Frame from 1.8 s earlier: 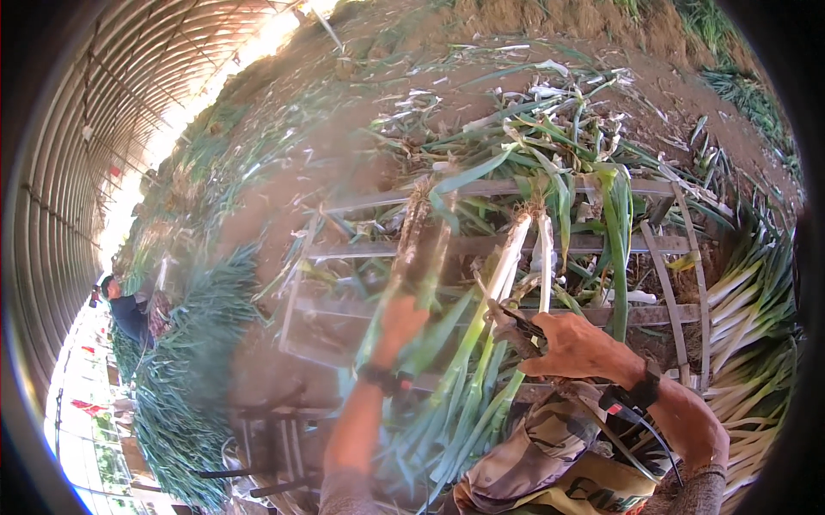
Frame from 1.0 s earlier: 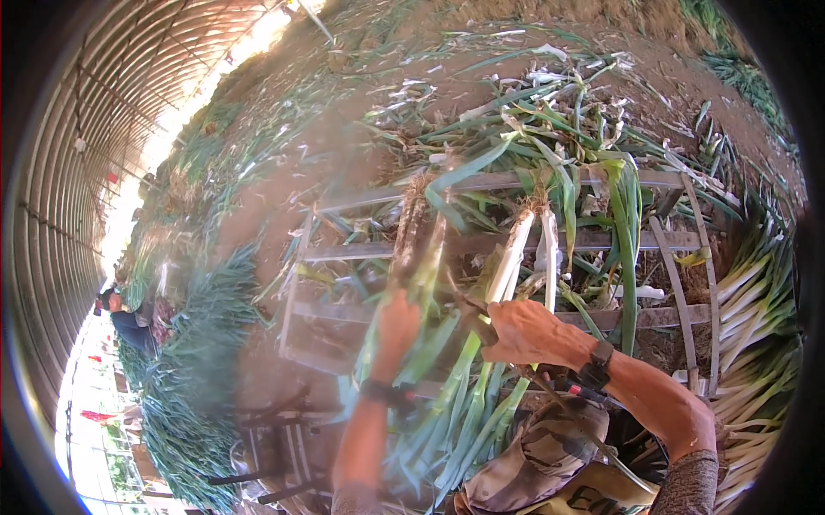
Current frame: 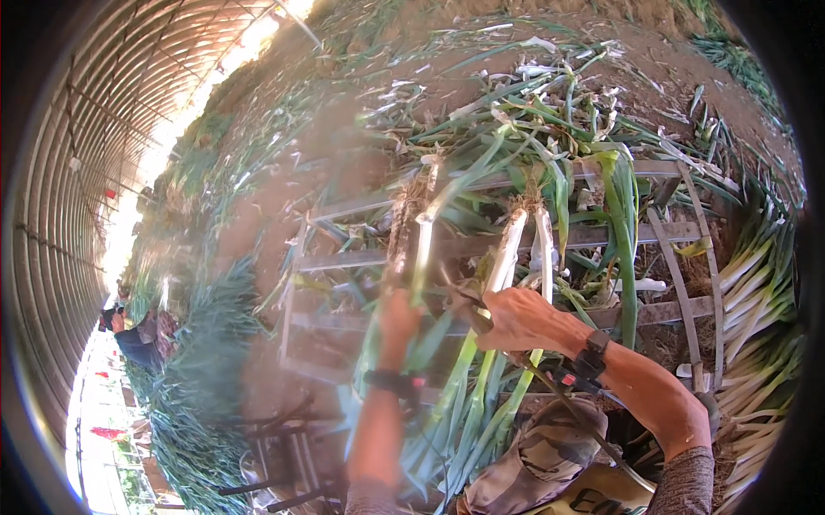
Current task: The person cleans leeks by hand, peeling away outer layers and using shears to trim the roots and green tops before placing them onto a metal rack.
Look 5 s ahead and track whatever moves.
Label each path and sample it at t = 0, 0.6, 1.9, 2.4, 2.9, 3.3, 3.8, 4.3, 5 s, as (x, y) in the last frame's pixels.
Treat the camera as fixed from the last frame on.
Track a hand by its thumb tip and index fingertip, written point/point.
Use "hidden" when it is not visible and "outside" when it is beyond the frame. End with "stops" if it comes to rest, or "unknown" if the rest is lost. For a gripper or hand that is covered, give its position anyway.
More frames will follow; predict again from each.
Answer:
metal trimming tool with hose: (467, 305) (485, 331) (455, 396) (458, 392) (456, 398) (460, 395) (466, 378) (477, 322) (460, 317)
leek with long loose leaf: (420, 268) (372, 244) (394, 349) (395, 344) (405, 343) (411, 338) (417, 340) (414, 373) (412, 386)
left hand: (419, 307)/(406, 296) (379, 257)/(378, 247) (413, 346)/(400, 329) (413, 349)/(399, 332) (414, 352)/(403, 341) (414, 346)/(408, 345) (423, 352)/(411, 342) (438, 369)/(430, 353) (441, 395)/(439, 376)
right hand: (487, 339)/(493, 320) (502, 360)/(486, 336) (465, 428)/(480, 399) (466, 410)/(461, 393) (472, 411)/(462, 401) (485, 412)/(466, 396) (485, 414)/(498, 385) (498, 358)/(490, 331) (485, 344)/(494, 331)

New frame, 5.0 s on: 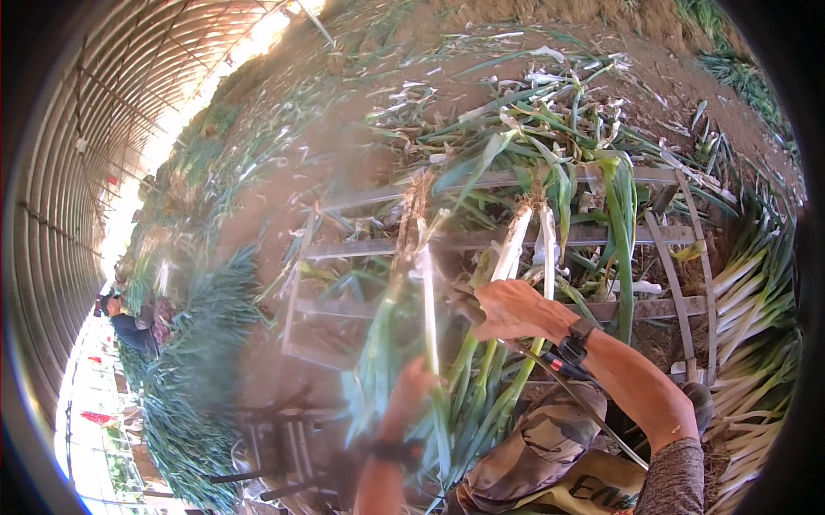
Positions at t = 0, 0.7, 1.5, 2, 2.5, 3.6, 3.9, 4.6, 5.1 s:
metal trimming tool with hose: (465, 304) (486, 320) (484, 338) (465, 352) (464, 304) (469, 349) (483, 346) (475, 350) (452, 390)
leek with long loose leaf: (432, 350) (461, 346) (460, 355) stops
thick leek: (389, 299) (389, 299) (395, 314) (415, 315) (420, 308) (409, 308) (421, 331) (432, 339) (432, 339)
slender leek: hidden hidden hidden (389, 293) (389, 293) (389, 293) (389, 293) (396, 304) (404, 334)
left hand: (441, 383)/(440, 365) (466, 366)/(456, 365) (400, 329)/(391, 322) (423, 339)/(404, 325) (427, 342)/(409, 331) (416, 331)/(406, 325) (425, 354)/(414, 343) (400, 331)/(393, 327) (405, 364)/(395, 359)
right hand: (489, 330)/(497, 318) (506, 354)/(523, 327) (497, 354)/(526, 356) (489, 390)/(503, 365) (484, 331)/(495, 320) (493, 374)/(504, 351) (510, 380)/(522, 352) (501, 379)/(517, 351) (475, 423)/(494, 394)

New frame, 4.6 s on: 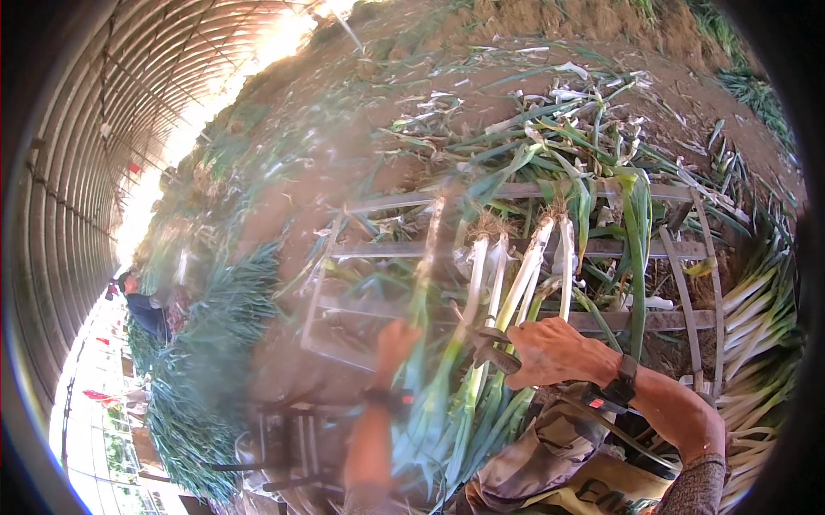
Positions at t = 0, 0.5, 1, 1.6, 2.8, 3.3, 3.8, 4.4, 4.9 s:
metal trimming tool with hose: (492, 350) (470, 386) (466, 365) (470, 299) (499, 335) (519, 371) (595, 339) (606, 340) (475, 427)
slender leek: (418, 304) (425, 332) (430, 331) (432, 331) (431, 337) (428, 338) (429, 328) (411, 326) (417, 320)
left hand: (418, 332)/(411, 328) (421, 364)/(411, 358) (427, 367)/(418, 361) (428, 370)/(421, 363) (421, 366)/(413, 361) (423, 370)/(415, 357) (429, 341)/(418, 322) (414, 340)/(407, 332) (412, 337)/(405, 331)
right hand: (517, 379)/(533, 353) (490, 419)/(510, 393) (489, 391)/(489, 384) (487, 328)/(498, 324) (522, 365)/(521, 350) (543, 401)/(540, 374) (601, 373)/(624, 348) (612, 373)/(633, 348) (487, 460)/(499, 439)

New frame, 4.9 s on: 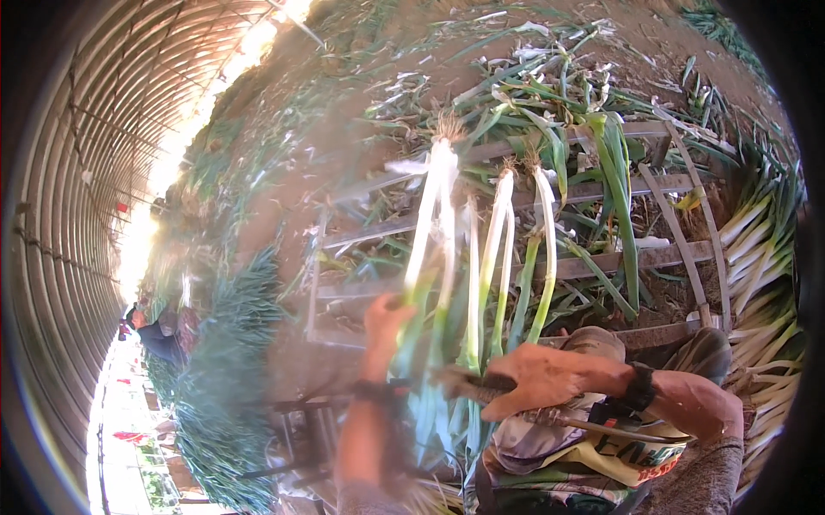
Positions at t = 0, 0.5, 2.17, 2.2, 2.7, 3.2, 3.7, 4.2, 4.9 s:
slender leek: (409, 288) (370, 272) hidden hidden hidden hidden hidden hidden hidden
curved peeled leek: (550, 268) (550, 268) (550, 268) (543, 250) (553, 242) (548, 246) (562, 257) hidden hidden
bunch of peeled leeks: hidden hidden (466, 284) (468, 282) (478, 277) (498, 272) (494, 275) (526, 253) (529, 261)
left hand: (412, 309)/(405, 304) (370, 288)/(360, 278) (482, 306)/(476, 287) (480, 307)/(475, 287) (490, 295)/(487, 288) (504, 291)/(487, 275) (504, 293)/(491, 278) (542, 298)/(538, 266) (532, 298)/(530, 283)
right hand: (488, 415)/(502, 395) (490, 434)/(509, 407) (542, 277)/(558, 274) (538, 278)/(554, 274) (544, 279)/(553, 273) (553, 274)/(548, 282) (548, 276)/(541, 277) (533, 264)/(522, 264) (554, 284)/(537, 261)

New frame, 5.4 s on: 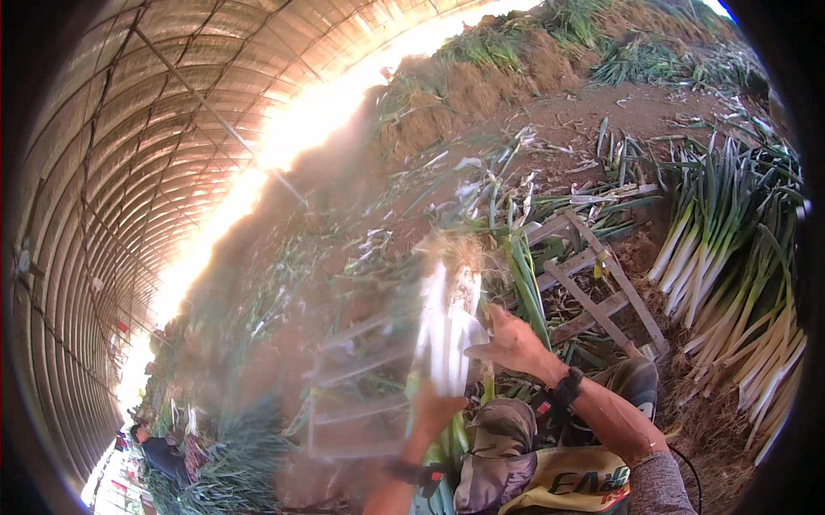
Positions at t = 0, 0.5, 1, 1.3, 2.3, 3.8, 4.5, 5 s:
bunch of peeled leeks: (446, 373) (434, 406) (416, 418) (408, 416) (409, 423) (379, 456) (412, 460) (415, 458)
left hand: (466, 392)/(448, 372) (445, 438)/(424, 416) (428, 441)/(425, 433) (420, 443)/(421, 431) (410, 456)/(410, 425) outside outside unknown
right hand: (470, 348)/(483, 320) (508, 268)/(501, 262) (525, 344)/(500, 326) (438, 390)/(417, 344) (413, 368)/(405, 349) (401, 358)/(394, 347) (447, 358)/(447, 356) (426, 388)/(421, 377)

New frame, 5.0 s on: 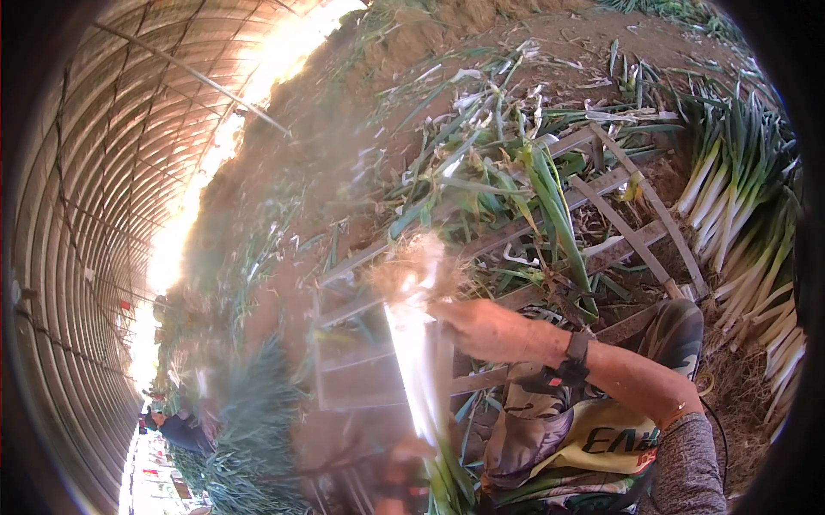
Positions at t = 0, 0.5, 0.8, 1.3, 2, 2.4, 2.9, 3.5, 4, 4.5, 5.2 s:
bunch of peeled leeks: (437, 410) (441, 409) (448, 408) (452, 405) (451, 410) (466, 403) (488, 396) (367, 379) (236, 438) (214, 498) outside
right hand: (450, 334)/(443, 320) (462, 332)/(456, 328) (505, 221)/(496, 203) (488, 230)/(476, 224) (486, 326)/(493, 287) (543, 198)/(535, 190) (507, 236)/(514, 232) (582, 252)/(562, 225) (586, 315)/(570, 293) (432, 409)/(406, 394) (435, 339)/(430, 332)

